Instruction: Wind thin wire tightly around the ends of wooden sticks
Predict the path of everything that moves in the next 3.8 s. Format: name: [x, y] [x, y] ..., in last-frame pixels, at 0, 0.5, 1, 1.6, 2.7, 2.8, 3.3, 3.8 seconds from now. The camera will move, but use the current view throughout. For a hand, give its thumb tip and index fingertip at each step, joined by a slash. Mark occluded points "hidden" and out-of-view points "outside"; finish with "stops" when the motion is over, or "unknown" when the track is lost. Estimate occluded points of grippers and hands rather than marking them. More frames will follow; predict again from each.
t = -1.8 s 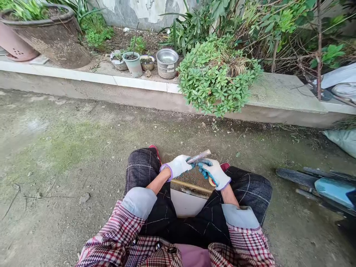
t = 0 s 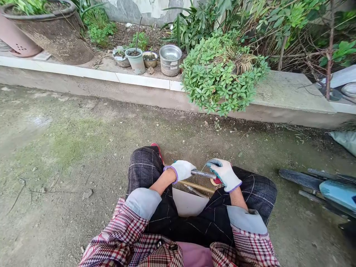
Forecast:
short grey-brown wooden stick: [202, 174] [199, 156] [195, 170] [200, 156] [204, 173] [203, 163] [192, 161] [204, 173]
left hand: [190, 174]/[191, 176] [194, 166]/[193, 167] [185, 169]/[187, 171] [192, 165]/[192, 167] [193, 175]/[193, 175] [194, 170]/[194, 172] [183, 163]/[184, 164] [195, 177]/[194, 175]
right hand: [208, 165]/[207, 165] [199, 166]/[200, 168] [202, 170]/[202, 171] [200, 166]/[201, 168] [204, 166]/[205, 167] [202, 165]/[204, 168] [197, 172]/[198, 173] [207, 163]/[207, 163]

